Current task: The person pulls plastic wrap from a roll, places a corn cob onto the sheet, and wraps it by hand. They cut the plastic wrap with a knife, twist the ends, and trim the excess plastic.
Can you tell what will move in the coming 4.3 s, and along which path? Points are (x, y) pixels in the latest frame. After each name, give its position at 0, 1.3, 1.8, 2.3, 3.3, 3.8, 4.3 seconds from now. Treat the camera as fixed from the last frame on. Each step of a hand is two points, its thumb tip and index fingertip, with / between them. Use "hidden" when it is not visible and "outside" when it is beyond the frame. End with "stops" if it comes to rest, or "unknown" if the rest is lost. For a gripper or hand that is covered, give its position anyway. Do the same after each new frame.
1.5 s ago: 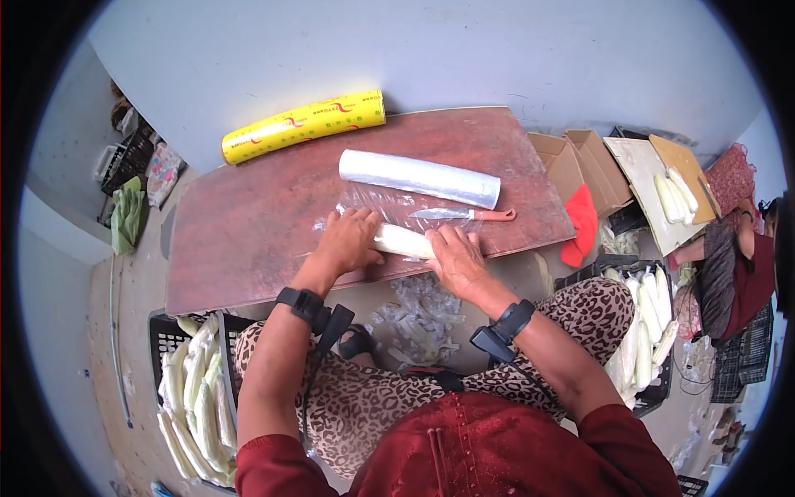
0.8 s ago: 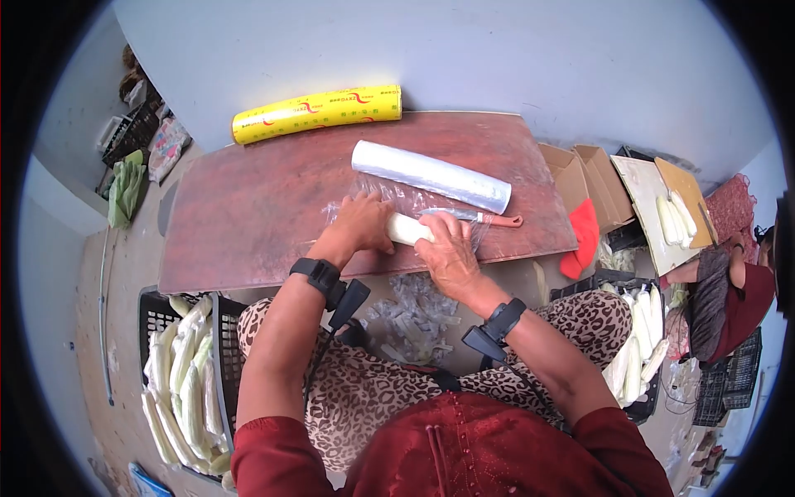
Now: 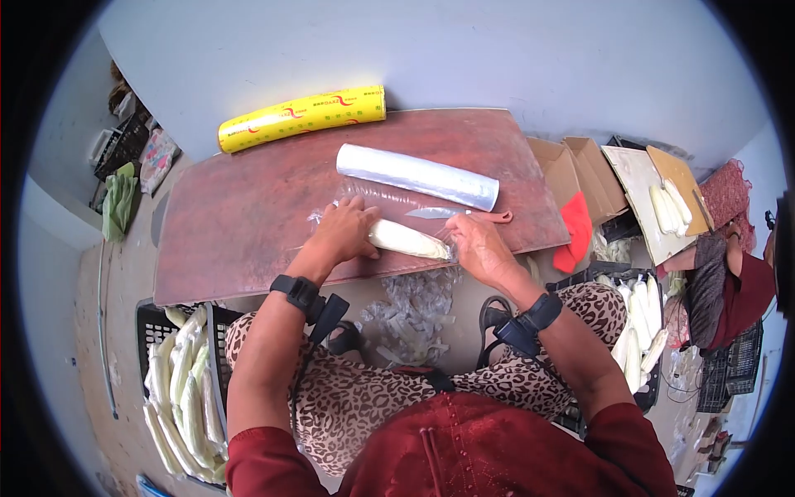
pale husked corn cob: (402, 240) (401, 242) (400, 243) (399, 244) (388, 238) stops
left hand: (371, 254)/(374, 219) (360, 246)/(374, 220) (357, 244)/(371, 222) (355, 245)/(370, 222) (356, 251)/(363, 218) (326, 225)/(333, 223) (374, 210)/(374, 189)
right hand: (457, 237)/(452, 226) (465, 240)/(457, 237) (470, 258)/(462, 253) (475, 264)/(472, 263) (421, 262)/(421, 236) (423, 257)/(425, 240) (423, 254)/(426, 240)

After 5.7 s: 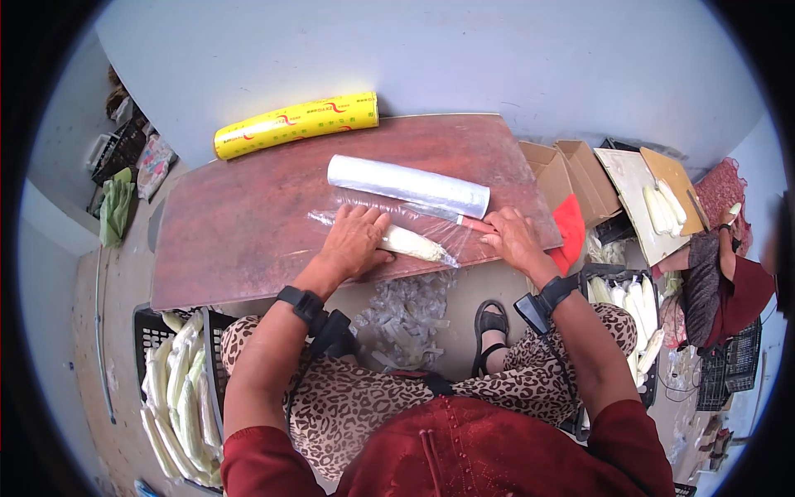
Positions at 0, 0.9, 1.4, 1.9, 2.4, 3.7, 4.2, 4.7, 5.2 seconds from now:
pale husked corn cob: (404, 242) (395, 245) (390, 241) (382, 236) (388, 237) (390, 240) (394, 241) stops
knife with red handle: (455, 217) (483, 242) (413, 203) (373, 202) (377, 201) (423, 220) (515, 246) (501, 219) (482, 244)
left hand: (389, 259)/(383, 227) (372, 257)/(376, 224) (353, 249)/(351, 207) (331, 219)/(324, 192) (366, 239)/(344, 213) (371, 241)/(349, 216) (369, 241)/(349, 212) (377, 259)/(386, 225) (380, 260)/(387, 226)
right hand: (486, 240)/(491, 224) (523, 260)/(527, 256) (460, 218)/(444, 201) (411, 217)/(391, 205) (410, 217)/(391, 204) (459, 237)/(434, 222) (546, 254)/(525, 244) (538, 238)/(527, 224) (516, 258)/(506, 244)

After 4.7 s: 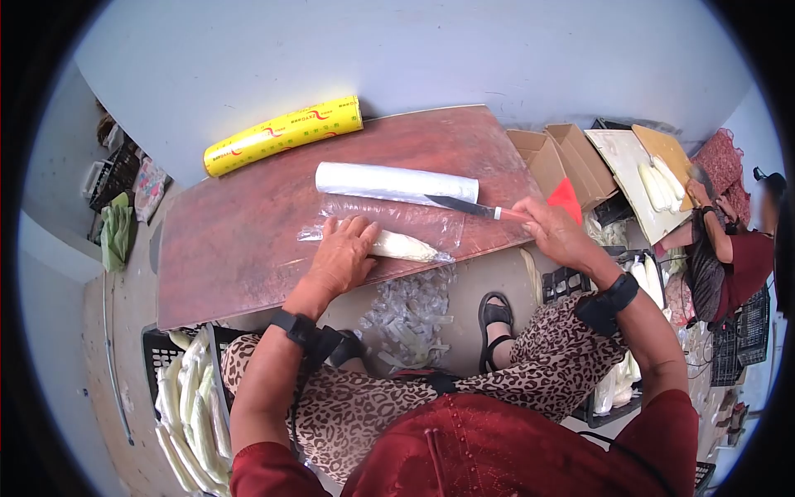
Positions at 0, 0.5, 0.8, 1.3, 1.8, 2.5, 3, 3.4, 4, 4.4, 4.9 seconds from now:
knife with red handle: (488, 211) (472, 237) (476, 235) (521, 236) (466, 218) (417, 216) stops
right hand: (530, 226)/(517, 213) (510, 248)/(499, 235) (512, 244)/(495, 234) (558, 244)/(535, 236) (504, 233)/(498, 222) (442, 237)/(428, 226) (424, 215)/(405, 190) (424, 216)/(402, 192) (395, 197)/(387, 157) (390, 210)/(384, 166) (390, 214)/(383, 172)

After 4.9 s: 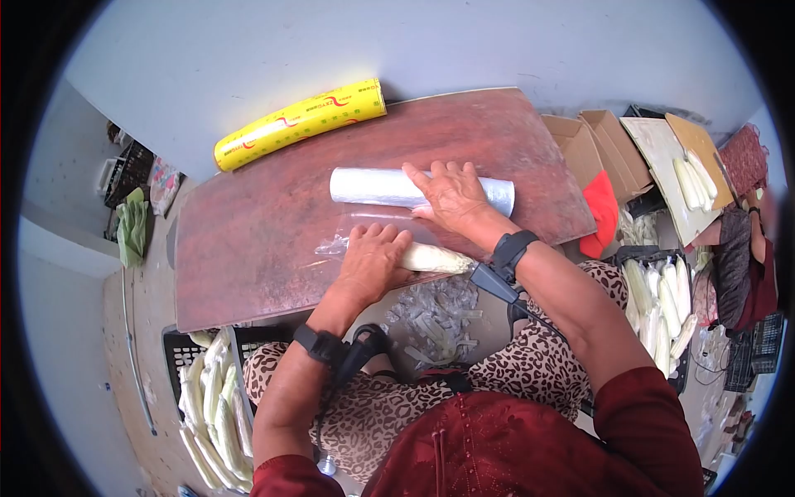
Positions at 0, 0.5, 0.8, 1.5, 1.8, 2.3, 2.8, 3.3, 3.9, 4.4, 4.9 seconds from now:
pale husked corn cob: (422, 257) (416, 279) (413, 280) (403, 285) (394, 290) (390, 278) (389, 275) (396, 265) (435, 266) (451, 256) (443, 253)
left hand: (404, 273)/(406, 243) (402, 296)/(402, 262) (401, 301)/(401, 263) (385, 302)/(385, 271) (384, 313)/(378, 279) (379, 294)/(369, 269) (377, 292)/(373, 263) (380, 298)/(375, 266) (429, 313)/(424, 281) (442, 305)/(436, 274) (441, 300)/(433, 275)
right hand: (419, 213)/(410, 166) (420, 213)/(410, 166) (419, 213)/(409, 166) (419, 213)/(409, 166) (420, 214)/(410, 165) (420, 223)/(417, 197) (447, 272)/(451, 263) (508, 226)/(505, 215) (491, 235)/(482, 219) (505, 218)/(496, 191) (539, 186)/(533, 161)

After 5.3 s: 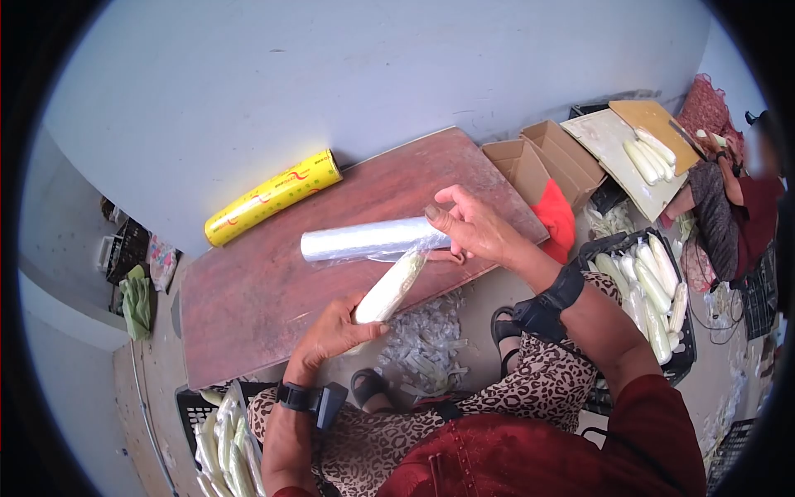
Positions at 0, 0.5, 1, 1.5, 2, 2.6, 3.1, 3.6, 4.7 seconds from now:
pale husked corn cob: (388, 290) (384, 288) (372, 272) (378, 276) (387, 304) (389, 305) (383, 313) (389, 317) (361, 306)
left hand: (389, 330)/(383, 308) (382, 328)/(375, 308) (366, 304)/(350, 271) (374, 314)/(360, 280) (395, 322)/(392, 301) (394, 318)/(396, 297) (403, 328)/(398, 299) (402, 323)/(404, 298) (378, 303)/(374, 283)
right hand: (426, 214)/(441, 209) (449, 202)/(451, 205) (416, 238)/(414, 267) (426, 221)/(413, 233) (418, 218)/(408, 231) (410, 227)/(407, 236) (409, 239)/(406, 242) (408, 242)/(404, 243) (425, 208)/(426, 199)

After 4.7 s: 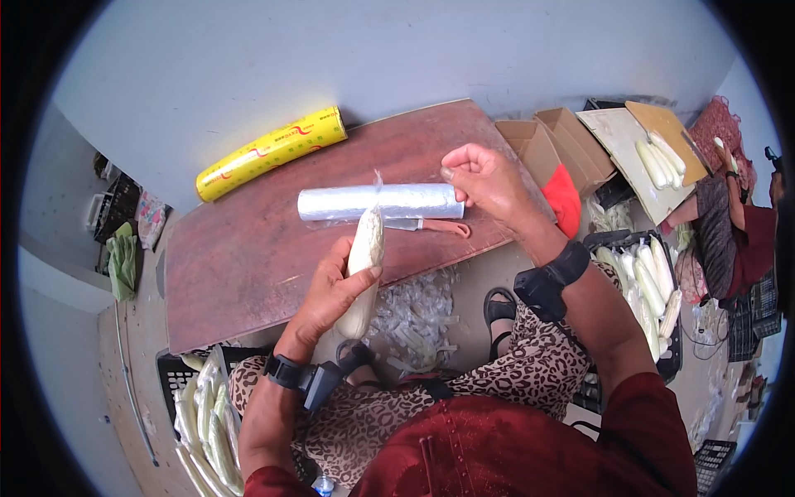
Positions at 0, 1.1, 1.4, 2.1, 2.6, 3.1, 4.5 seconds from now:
pale husked corn cob: (361, 272) (378, 276) (378, 280) (383, 265) (383, 262) (384, 265) (383, 290)
left hand: (381, 270)/(377, 248) (400, 285)/(392, 258) (398, 287)/(394, 260) (390, 283)/(380, 250) (396, 285)/(382, 250) (391, 286)/(381, 255) (405, 290)/(395, 262)
right hand: (441, 173)/(442, 164) (402, 221)/(397, 228) (401, 227)/(396, 226) (402, 227)/(406, 237) (412, 226)/(404, 226) (417, 229)/(405, 228) (414, 220)/(399, 218)

